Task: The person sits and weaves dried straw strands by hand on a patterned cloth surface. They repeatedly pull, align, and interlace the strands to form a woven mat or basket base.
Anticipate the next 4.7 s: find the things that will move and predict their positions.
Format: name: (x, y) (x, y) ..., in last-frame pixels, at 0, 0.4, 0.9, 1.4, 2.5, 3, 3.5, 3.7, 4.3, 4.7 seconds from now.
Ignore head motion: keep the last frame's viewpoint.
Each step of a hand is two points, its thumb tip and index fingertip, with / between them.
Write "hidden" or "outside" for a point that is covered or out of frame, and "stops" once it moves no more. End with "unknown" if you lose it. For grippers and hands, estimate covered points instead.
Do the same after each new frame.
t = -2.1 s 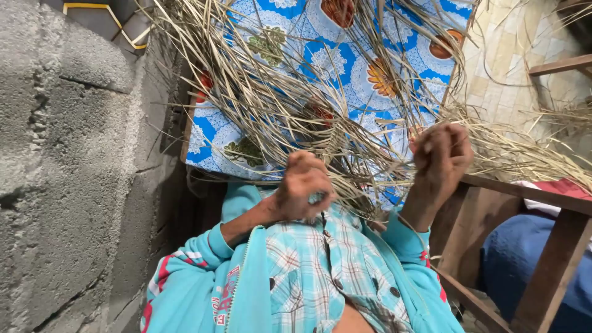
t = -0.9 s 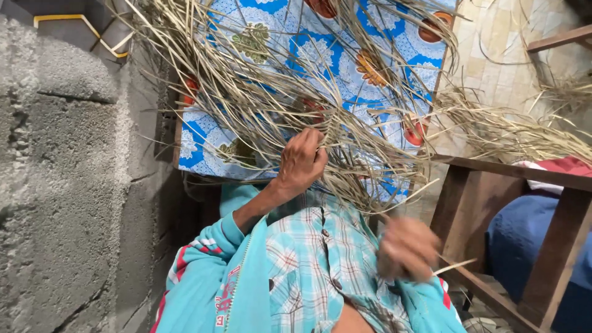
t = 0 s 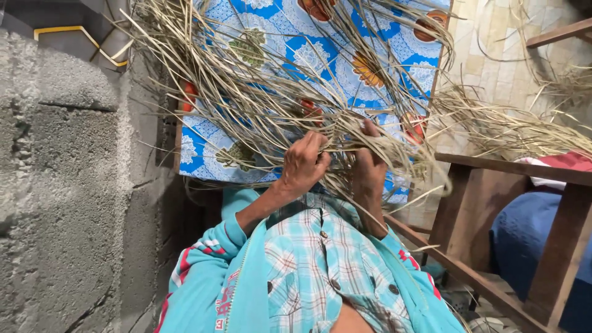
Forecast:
partly woven straw piece with long loose strands: (335, 135) (339, 137) (351, 140) (330, 131) (306, 116) (305, 124) (306, 137) (308, 139) stops
left hand: (323, 154)/(325, 145) (325, 155)/(328, 144) (361, 127)/(363, 125) (336, 108)/(335, 99) (307, 89)/(310, 79) (284, 135)/(274, 131) (287, 137)/(286, 137) (288, 138)/(291, 140) (291, 147)/(293, 148) (293, 152)/(295, 155)
right hand: (356, 147)/(368, 120) (416, 159)/(408, 152) (401, 170)/(402, 151) (450, 87)/(458, 95) (302, 139)/(306, 119) (300, 141)/(308, 140) (305, 167)/(303, 159) (307, 160)/(307, 153) (312, 158)/(314, 138) (300, 154)/(303, 145)

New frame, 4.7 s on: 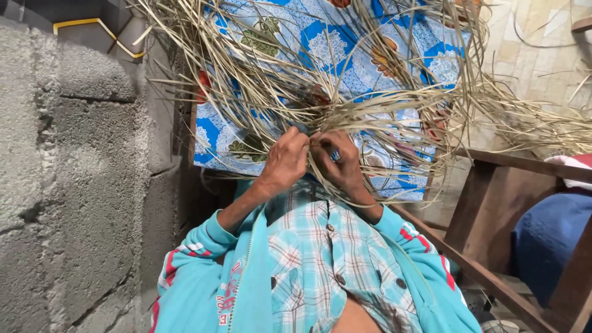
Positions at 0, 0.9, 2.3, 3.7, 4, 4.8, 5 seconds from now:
partly woven straw piece with long loose strands: (325, 134) (329, 133) (327, 130) (330, 123) (333, 121) (334, 124) (333, 126)
left hand: (305, 146)/(306, 149) (314, 147)/(313, 150) (314, 143)/(313, 143) (317, 140)/(320, 138) (316, 140)/(319, 134) (318, 143)/(320, 138) (314, 144)/(314, 139)
right hand: (312, 148)/(315, 140) (325, 140)/(329, 141) (318, 147)/(321, 146) (318, 140)/(320, 130) (319, 138)/(319, 132) (320, 140)/(320, 137) (320, 145)/(322, 141)

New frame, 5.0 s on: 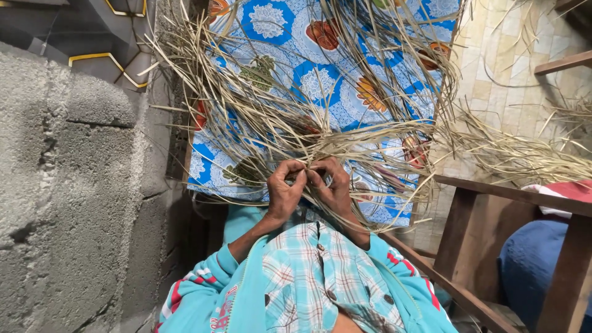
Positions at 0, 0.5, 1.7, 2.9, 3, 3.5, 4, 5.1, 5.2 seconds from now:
left hand: (303, 170)/(304, 166) (306, 166)/(306, 168) (323, 223)/(321, 222) (298, 168)/(303, 169) (300, 174)/(302, 174) (298, 173)/(301, 174) (299, 171)/(302, 174) (299, 166)/(301, 171) (298, 165)/(300, 170)
right hand: (309, 171)/(310, 168) (307, 180)/(309, 174) (371, 164)/(376, 162) (305, 176)/(305, 169) (305, 174)/(305, 167) (305, 171)/(306, 163) (309, 179)/(306, 175) (301, 174)/(300, 178) (302, 182)/(289, 171)

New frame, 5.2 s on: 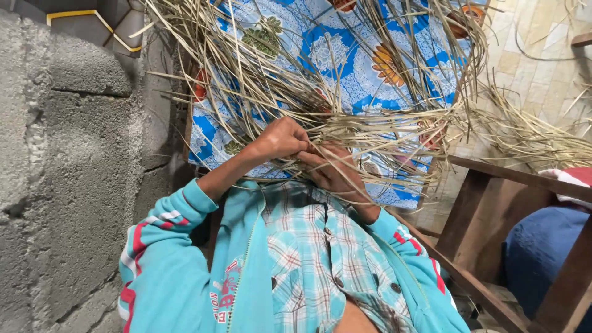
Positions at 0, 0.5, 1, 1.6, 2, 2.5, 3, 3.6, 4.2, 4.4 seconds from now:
left hand: (306, 145)/(308, 150) (306, 147)/(308, 149) (304, 149)/(306, 151) (309, 147)/(307, 151) (311, 151)/(312, 158) (325, 173)/(315, 161) (315, 151)/(315, 157) (308, 149)/(306, 146) (312, 150)/(313, 149) (313, 147)/(311, 150)
right hand: (310, 164)/(296, 152) (296, 169)/(289, 160) (292, 168)/(289, 160) (322, 176)/(323, 178) (355, 174)/(352, 170) (405, 158)/(371, 173) (326, 169)/(324, 167) (311, 151)/(310, 142) (319, 166)/(326, 167) (429, 183)/(417, 192)

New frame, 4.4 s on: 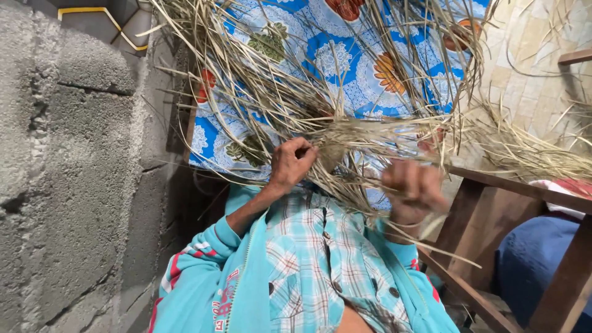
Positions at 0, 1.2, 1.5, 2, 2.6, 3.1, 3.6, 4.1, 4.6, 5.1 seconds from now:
left hand: (314, 150)/(312, 153) (311, 153)/(310, 161) (317, 157)/(316, 161) (323, 160)/(324, 162) (331, 161)/(330, 163) stops
right hand: (429, 186)/(418, 195) (336, 177)/(336, 172) (322, 175)/(326, 170) (330, 167)/(332, 166) (334, 162)/(336, 162) (339, 160)/(339, 162) (340, 158)/(338, 162) (335, 159)/(337, 160) (336, 158)/(336, 162) (341, 159)/(342, 161)

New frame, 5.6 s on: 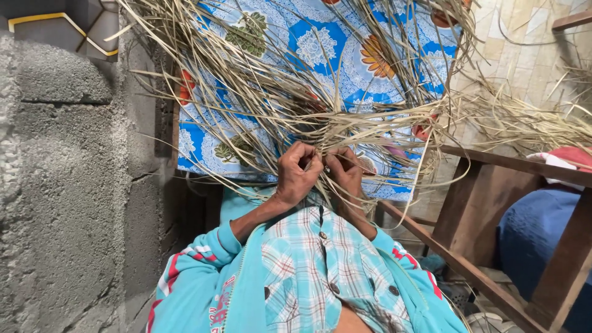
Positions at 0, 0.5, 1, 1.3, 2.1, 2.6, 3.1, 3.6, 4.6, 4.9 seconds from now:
partly woven straw piece with long loose strands: (332, 137) (334, 137) (332, 138) (333, 138) (332, 138) (331, 140) (324, 142) (318, 142) stops
left hand: (317, 155)/(317, 158) (320, 157)/(320, 158) (319, 157)/(319, 158) (319, 157)/(318, 159) (319, 157)/(318, 161) (317, 159)/(316, 161) (303, 161)/(303, 164) (293, 156)/(296, 160) (293, 169)/(296, 169) (297, 166)/(298, 168)
right hand: (328, 155)/(329, 154) (332, 153)/(333, 156) (335, 153)/(337, 156) (337, 153)/(337, 151) (338, 152)/(337, 151) (349, 146)/(349, 147) (320, 167)/(316, 157) (305, 167)/(298, 157) (301, 165)/(302, 160) (300, 177)/(295, 169)

